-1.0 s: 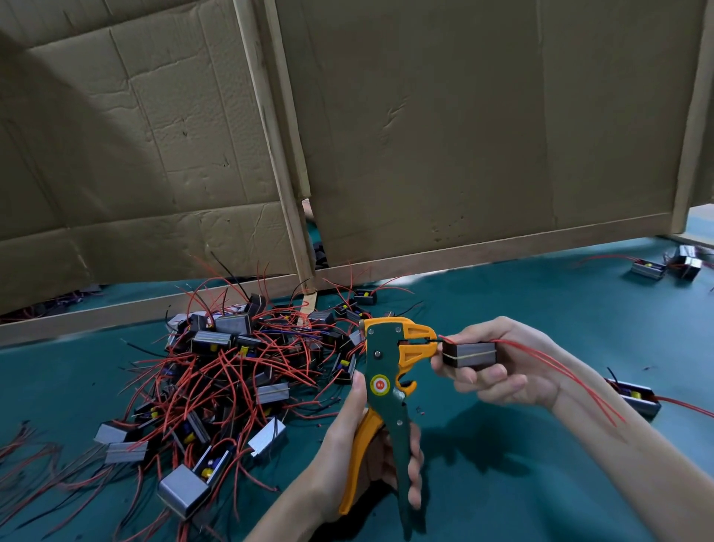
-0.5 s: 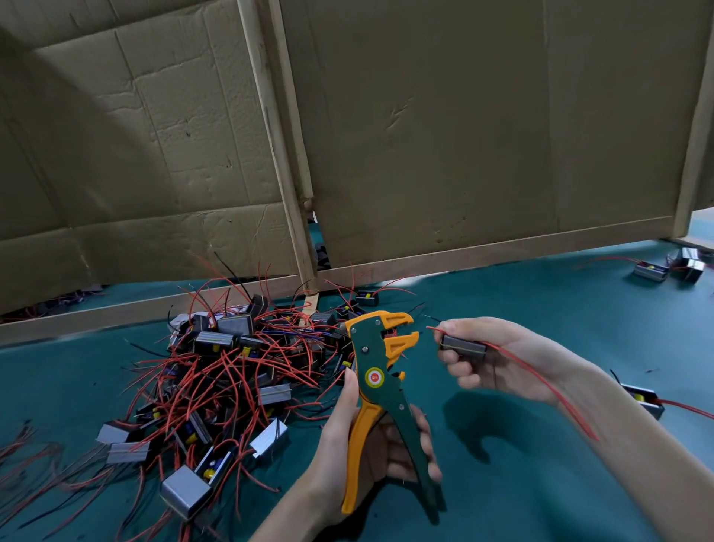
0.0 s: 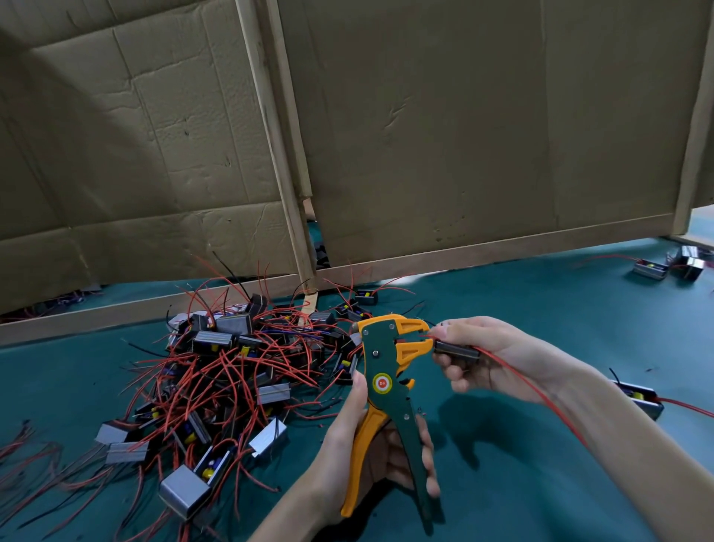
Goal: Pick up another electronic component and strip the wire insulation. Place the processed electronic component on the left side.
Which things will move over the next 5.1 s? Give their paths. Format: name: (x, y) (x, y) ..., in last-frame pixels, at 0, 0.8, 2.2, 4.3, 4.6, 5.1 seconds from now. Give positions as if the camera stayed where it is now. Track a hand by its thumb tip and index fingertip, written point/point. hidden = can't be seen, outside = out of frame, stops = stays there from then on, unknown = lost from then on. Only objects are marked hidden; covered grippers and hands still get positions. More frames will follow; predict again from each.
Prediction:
small gray electronic component with red wires: (457, 351) (461, 342) (411, 343) stops
small gray electronic component with red wires: (639, 399) (639, 399) (477, 354) (460, 336) stops
right hand: (432, 335)/(433, 349) (437, 332)/(436, 340) (468, 348)/(449, 320) (456, 316)/(439, 337) (451, 313)/(431, 327) (449, 323)/(437, 336)

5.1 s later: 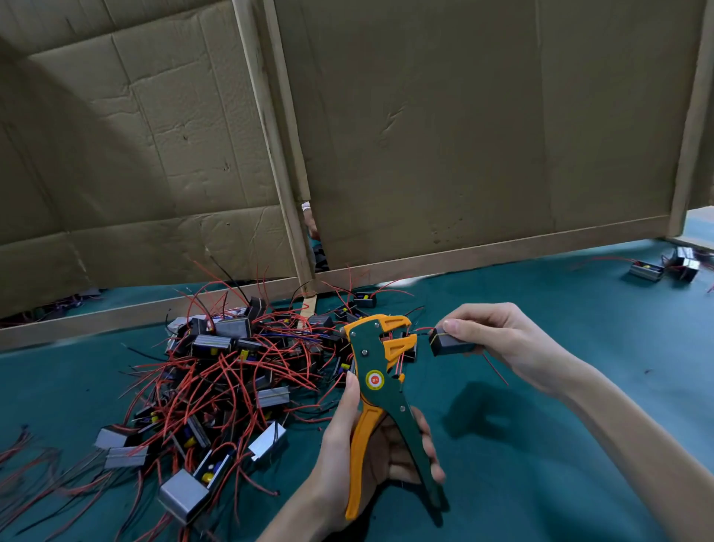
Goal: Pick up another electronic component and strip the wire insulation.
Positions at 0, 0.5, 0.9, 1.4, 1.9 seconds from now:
green and yellow wire stripper: (380, 397) (383, 400) (384, 400) (372, 383) (418, 436)
small gray electronic component with red wires: (451, 341) (447, 349) (451, 351) (470, 327) (498, 338)
right hand: (446, 326)/(434, 340) (443, 335)/(431, 346) (443, 337)/(433, 349) (455, 330)/(453, 322) (486, 338)/(494, 327)

